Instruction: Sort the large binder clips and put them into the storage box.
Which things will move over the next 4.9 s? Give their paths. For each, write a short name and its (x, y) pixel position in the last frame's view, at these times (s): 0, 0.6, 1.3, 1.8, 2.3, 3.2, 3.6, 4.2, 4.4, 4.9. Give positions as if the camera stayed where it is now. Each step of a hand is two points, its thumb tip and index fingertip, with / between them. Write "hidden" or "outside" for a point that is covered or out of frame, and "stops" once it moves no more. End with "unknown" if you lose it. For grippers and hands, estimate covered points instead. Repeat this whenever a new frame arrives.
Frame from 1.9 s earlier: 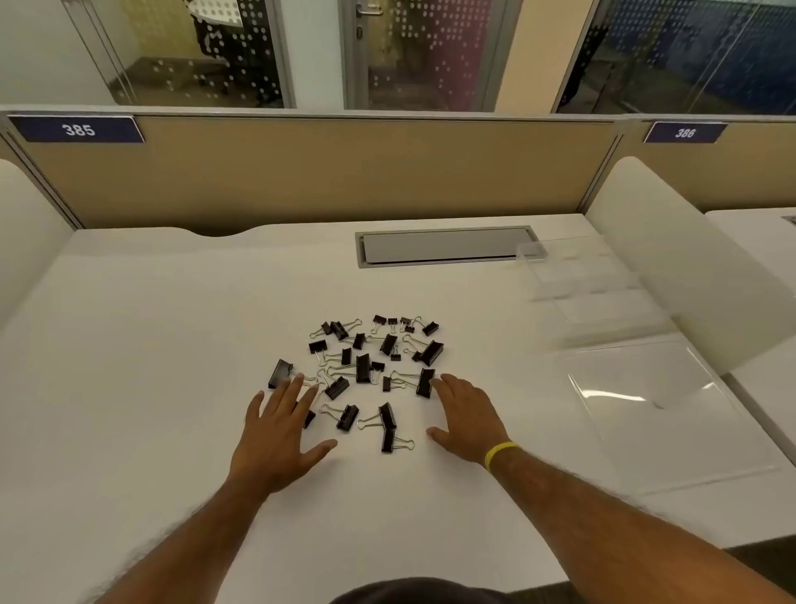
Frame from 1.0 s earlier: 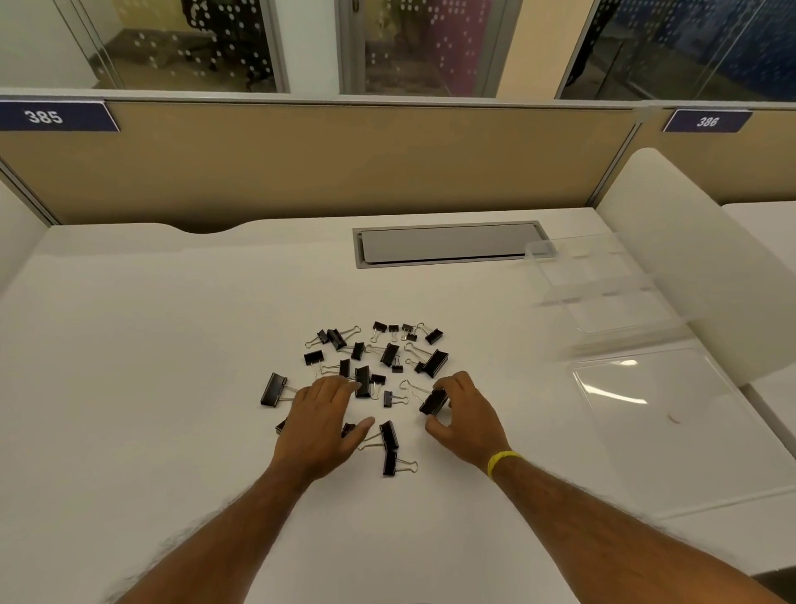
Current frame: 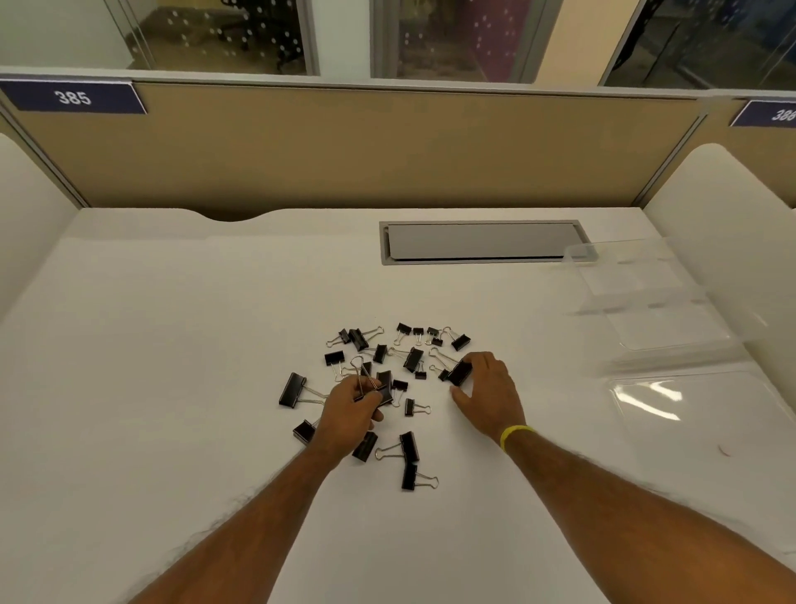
large black binder clip: (384, 392) (368, 402) (298, 339) (281, 318) (277, 312) stops
large black binder clip: (459, 372) (384, 381) (310, 331) (309, 308) stops
large black binder clip: (292, 390) (292, 390) (292, 390) (292, 390) (292, 390) (283, 396) (266, 389) (232, 425) (250, 414) (253, 335)
large black binder clip: (305, 432) (305, 432) (305, 432) (305, 432) (305, 432) (305, 432) (305, 432) (293, 447) (280, 419) (302, 336)
left hand: (373, 393)/(378, 386) (371, 367)/(380, 379) (289, 338)/(302, 343) (265, 307)/(266, 304) (261, 300)/(252, 297) (277, 412)/(289, 382) (261, 401)/(254, 380) (220, 419)/(242, 413) (232, 410)/(259, 402) (249, 328)/(250, 326)
right hand: (453, 388)/(465, 363) (376, 399)/(387, 376) (289, 348)/(300, 326) (295, 314)/(309, 297) (313, 310)/(318, 288) (356, 370)/(344, 360) (338, 419)/(338, 408) (292, 448)/(286, 424) (273, 428)/(270, 399) (297, 342)/(294, 327)

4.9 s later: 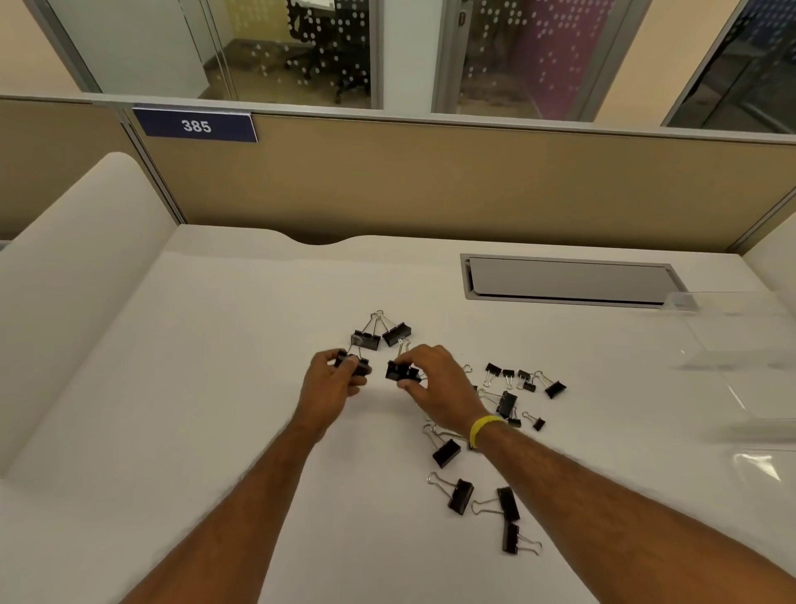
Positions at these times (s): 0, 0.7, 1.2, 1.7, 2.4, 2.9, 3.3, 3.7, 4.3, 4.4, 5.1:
large black binder clip: (352, 365) (360, 325) (358, 318) stops
large black binder clip: (402, 371) (399, 321) (386, 310) stops
medium black binder clip: (446, 453) (446, 453) (446, 453) (446, 453) (447, 453) (430, 453) (366, 416) (350, 410) (351, 414) (347, 414) (348, 423)
medium black binder clip: (446, 375) (446, 375) (446, 375) (446, 375) (446, 375) (446, 375) (446, 375) (446, 375) (448, 375) (433, 380) (373, 431)
left hand: (351, 358)/(348, 355) (352, 309)/(354, 309) (349, 322)/(346, 308) (378, 388)/(370, 360) (409, 473)/(395, 425) (400, 452)/(384, 427) (354, 417)/(356, 419) (340, 408)/(338, 409) (345, 406)/(332, 401) (352, 407)/(334, 401) (330, 430)/(331, 405)
right hand: (400, 378)/(396, 361) (403, 324)/(394, 315) (413, 321)/(402, 312) (437, 370)/(434, 347) (447, 458)/(457, 435) (416, 460)/(431, 440) (372, 437)/(386, 411) (444, 384)/(452, 366) (455, 385)/(454, 378) (443, 391)/(441, 382) (413, 419)/(397, 404)

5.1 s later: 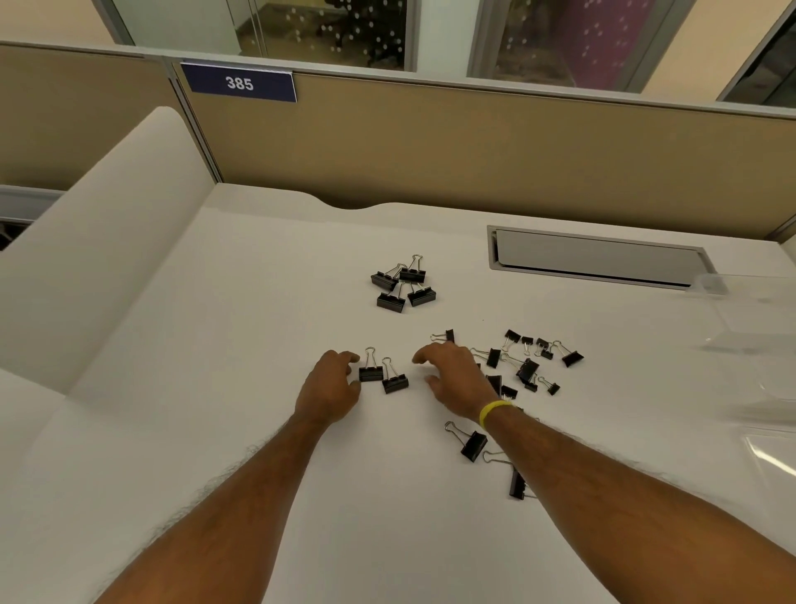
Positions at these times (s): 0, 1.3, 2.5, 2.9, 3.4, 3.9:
large black binder clip: (494, 385) (478, 369) (405, 287) stops
left hand: (355, 379)/(356, 357) (431, 399)/(434, 378) (385, 334)/(384, 318) (389, 339)/(389, 323) (408, 359)/(409, 341) (432, 377)/(430, 364)
right hand: (434, 375)/(419, 360) (484, 368)/(478, 367) (395, 294)/(413, 275) (451, 314)/(453, 290) (468, 368)/(466, 350) (458, 384)/(465, 362)

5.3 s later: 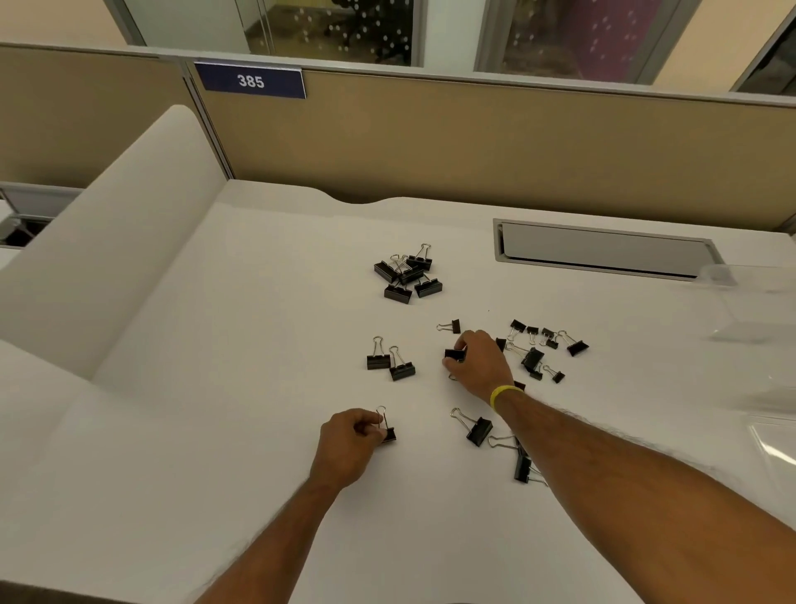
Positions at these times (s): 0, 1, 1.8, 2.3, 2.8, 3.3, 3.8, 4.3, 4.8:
small black binder clip: (388, 435) (390, 450) stops
small black binder clip: (454, 355) (446, 389) (415, 446) stops
medium black binder clip: (479, 431) (479, 431) (479, 431) (477, 430) (474, 429) (442, 388) (428, 357) stops
left hand: (382, 431)/(383, 422) (379, 435)/(376, 428) (377, 445)/(379, 439) (372, 445)/(373, 437) (364, 445)/(366, 435) (365, 429)/(368, 418) (359, 389)/(360, 378) (373, 365)/(376, 351) (373, 370)/(374, 358)
right hand: (446, 360)/(458, 353) (443, 396)/(446, 388) (434, 442)/(427, 449) (446, 444)/(447, 438) (460, 440)/(470, 420) (425, 387)/(434, 385) (413, 358)/(426, 346) (446, 347)/(449, 328) (457, 342)/(452, 337)

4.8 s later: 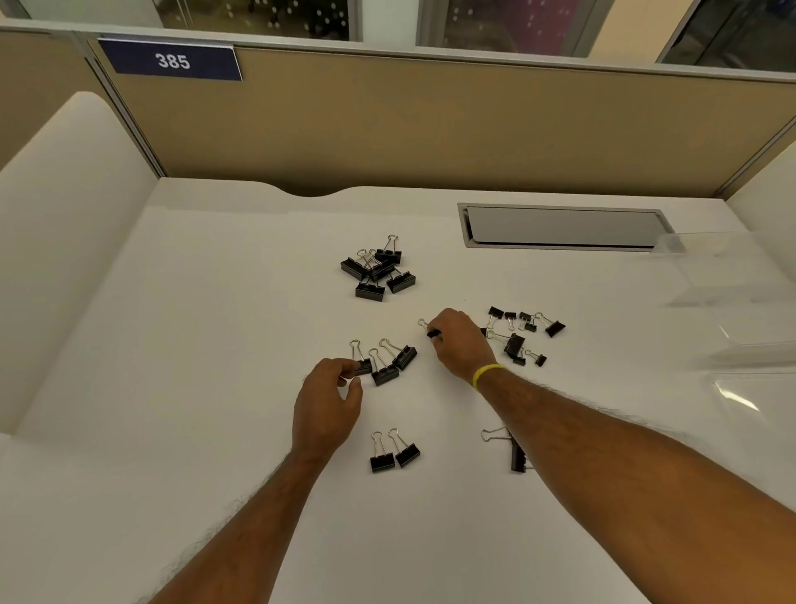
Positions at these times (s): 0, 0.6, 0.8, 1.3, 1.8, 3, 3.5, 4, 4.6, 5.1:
small black binder clip: (434, 333) (444, 388) (454, 422) (471, 499) (473, 509) stops
small black binder clip: (483, 333) (483, 333) (483, 333) (483, 333) (483, 333) (457, 362) (426, 430) stops
left hand: (356, 379)/(356, 365) (361, 412)/(363, 396) (364, 429)/(366, 414) (383, 469)/(388, 453) (402, 461)/(411, 444) (383, 437)/(383, 418) (373, 460)/(372, 446) (369, 455)/(370, 440) (382, 433)/(384, 416) (384, 429)/(386, 412)
right hand: (439, 336)/(432, 332) (445, 399)/(441, 385) (454, 436)/(450, 419) (472, 520)/(471, 493) (506, 475)/(501, 465) (456, 374)/(457, 356) (423, 444)/(421, 422) (446, 440)/(438, 417) (503, 398)/(514, 367) (513, 365)/(522, 339)

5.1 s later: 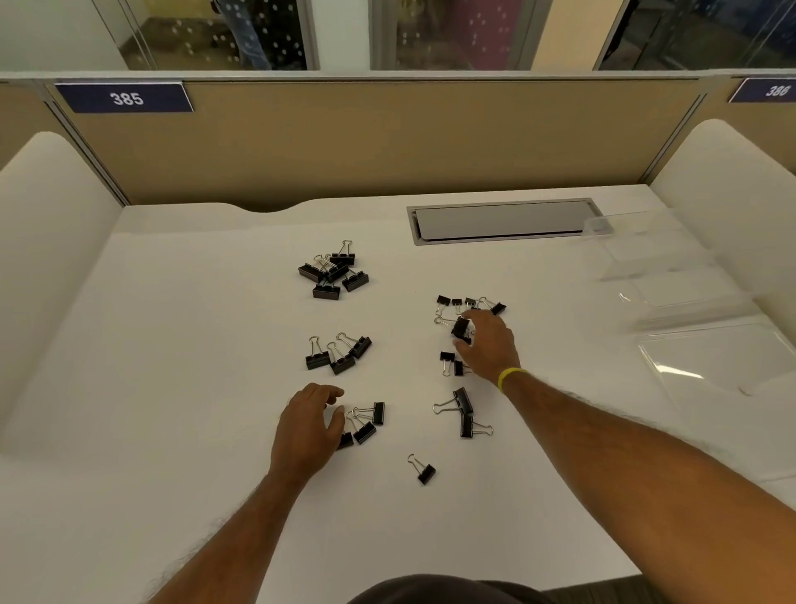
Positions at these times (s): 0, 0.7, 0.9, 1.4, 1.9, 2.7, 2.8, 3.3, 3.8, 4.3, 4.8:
medium black binder clip: (460, 328) (372, 334) (349, 342) (338, 348) stops
medium black binder clip: (463, 401) (463, 401) (463, 401) (463, 401) (463, 401) (463, 401) (463, 401) (458, 390) (408, 370) (358, 334) (353, 332)
left hand: (340, 410)/(341, 395) (323, 400)/(319, 380) (321, 397)/(315, 377) (322, 395)/(319, 374) (357, 389)/(354, 365) (366, 389)/(366, 366) (367, 389)/(368, 367) (366, 399)/(367, 380) (342, 397)/(343, 377) (328, 388)/(318, 356) (329, 388)/(316, 353)
right hand: (456, 343)/(464, 320) (367, 342)/(374, 324) (340, 349)/(346, 331) (366, 348)/(373, 332) (435, 360)/(440, 341) (458, 377)/(470, 372) (451, 396)/(462, 381) (448, 404)/(453, 385) (401, 360)/(413, 356) (357, 326)/(363, 323) (367, 324)/(364, 321)

